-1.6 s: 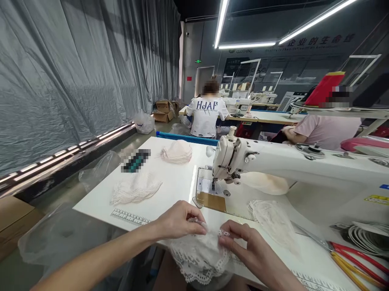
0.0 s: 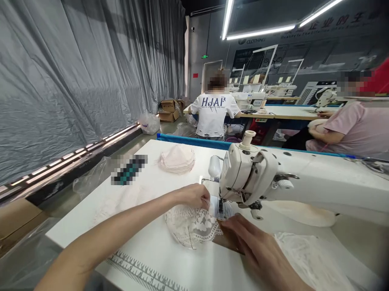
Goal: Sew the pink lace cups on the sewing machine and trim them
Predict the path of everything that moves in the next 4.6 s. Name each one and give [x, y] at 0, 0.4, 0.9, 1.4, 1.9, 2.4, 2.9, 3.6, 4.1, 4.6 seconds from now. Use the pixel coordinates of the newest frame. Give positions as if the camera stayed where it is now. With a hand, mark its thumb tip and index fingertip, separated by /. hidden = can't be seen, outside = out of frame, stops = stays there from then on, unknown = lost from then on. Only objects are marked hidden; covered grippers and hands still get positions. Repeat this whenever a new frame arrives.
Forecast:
pale pink lace cup: [191, 225] [194, 221] [192, 213] [192, 211] [196, 203] [198, 200] [199, 199] [200, 193] [183, 226] outside
pale pink lace cup: [310, 259] [310, 259] [310, 259] [310, 259] [310, 259] [310, 259] [310, 259] [310, 259] [310, 259] [344, 275]
left hand: [207, 210]/[206, 210] [209, 201]/[206, 203] [217, 225]/[216, 221] [214, 220]/[217, 220] [220, 216]/[220, 212] [218, 211]/[220, 214] [218, 214]/[219, 221] [215, 207]/[217, 211] [192, 263]/[209, 253] outside
right hand: [241, 233]/[222, 227] [235, 240]/[217, 228] [239, 243]/[222, 231] [234, 249]/[223, 235] [232, 248]/[222, 229] [229, 243]/[221, 226] [229, 249]/[221, 229] [228, 237]/[223, 221] [263, 287]/[270, 280] outside/[380, 277]

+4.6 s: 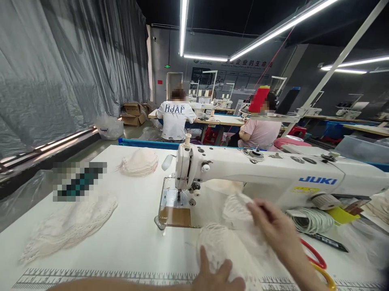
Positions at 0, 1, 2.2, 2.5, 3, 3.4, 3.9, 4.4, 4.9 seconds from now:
pale pink lace cup: [226, 252] [239, 226] stops
pale pink lace cup: [246, 218] [194, 251] [186, 256] [186, 257] [187, 252] [186, 239] [180, 237] [180, 235] [188, 223]
left hand: outside/[243, 290] [178, 219]/[178, 218] [179, 227]/[175, 218] [177, 227]/[174, 221] [178, 226]/[178, 218] [180, 216]/[177, 214] [178, 209]/[179, 211] [173, 210]/[174, 213] [175, 202]/[172, 208]
right hand: [251, 205]/[249, 208] [193, 227]/[190, 215] [188, 220]/[188, 227] [188, 222]/[187, 223] [182, 217]/[190, 229] [184, 209]/[187, 217] [182, 222]/[176, 217] [179, 225]/[175, 218] [187, 211]/[182, 203]

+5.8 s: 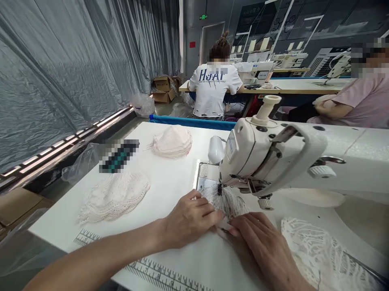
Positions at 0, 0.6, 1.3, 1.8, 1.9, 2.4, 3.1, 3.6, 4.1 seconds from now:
pale pink lace cup: [226, 212] [225, 214] [225, 215] [225, 213] [224, 213] [225, 212] [222, 193] stops
left hand: [217, 219]/[218, 217] [207, 217]/[208, 224] [210, 223]/[210, 230] [212, 220]/[212, 223] [211, 221]/[213, 223] [210, 228]/[211, 229] [215, 202]/[217, 201] [213, 206]/[215, 209] [211, 205]/[213, 209]
right hand: [234, 227]/[231, 232] [234, 234]/[225, 234] [237, 241]/[223, 243] [239, 241]/[220, 236] [239, 242]/[219, 236] [230, 255]/[220, 240] [231, 214]/[227, 194] [230, 242]/[226, 211] [231, 233]/[228, 210]

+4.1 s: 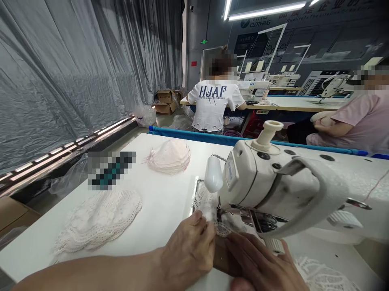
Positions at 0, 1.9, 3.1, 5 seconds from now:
pale pink lace cup: [220, 217] [200, 281] [176, 276] [187, 259]
left hand: [208, 234]/[211, 238] outside [205, 236]/[211, 228] [203, 244]/[200, 250]
right hand: [231, 277]/[227, 242] outside outside/[215, 278] unknown

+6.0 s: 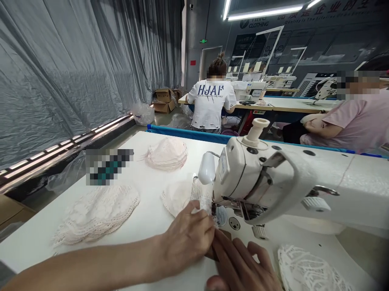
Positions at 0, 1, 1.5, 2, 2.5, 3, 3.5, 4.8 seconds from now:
pale pink lace cup: [187, 200] [189, 198] [162, 258] hidden hidden hidden hidden hidden
left hand: [208, 221]/[209, 231] [191, 217]/[193, 201] outside/[156, 285] unknown
right hand: [212, 278]/[212, 238] [213, 260]/[213, 233] [167, 275]/[171, 290] unknown

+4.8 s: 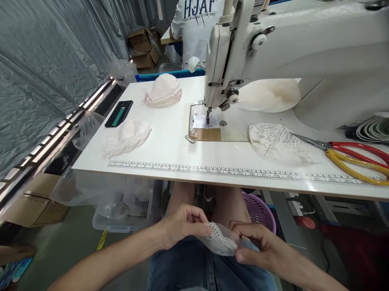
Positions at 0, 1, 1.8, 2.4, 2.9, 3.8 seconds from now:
pale pink lace cup: [222, 239] [222, 235] [221, 234] [222, 228] [201, 198] [193, 131]
left hand: [217, 232]/[210, 232] [217, 224]/[213, 225] [218, 226]/[213, 229] [227, 232]/[224, 227] [208, 172]/[207, 174] unknown
right hand: [232, 253]/[236, 256] [231, 242]/[236, 250] [228, 241]/[236, 250] [223, 227]/[232, 236] [209, 180]/[224, 193] [220, 134]/[208, 133]

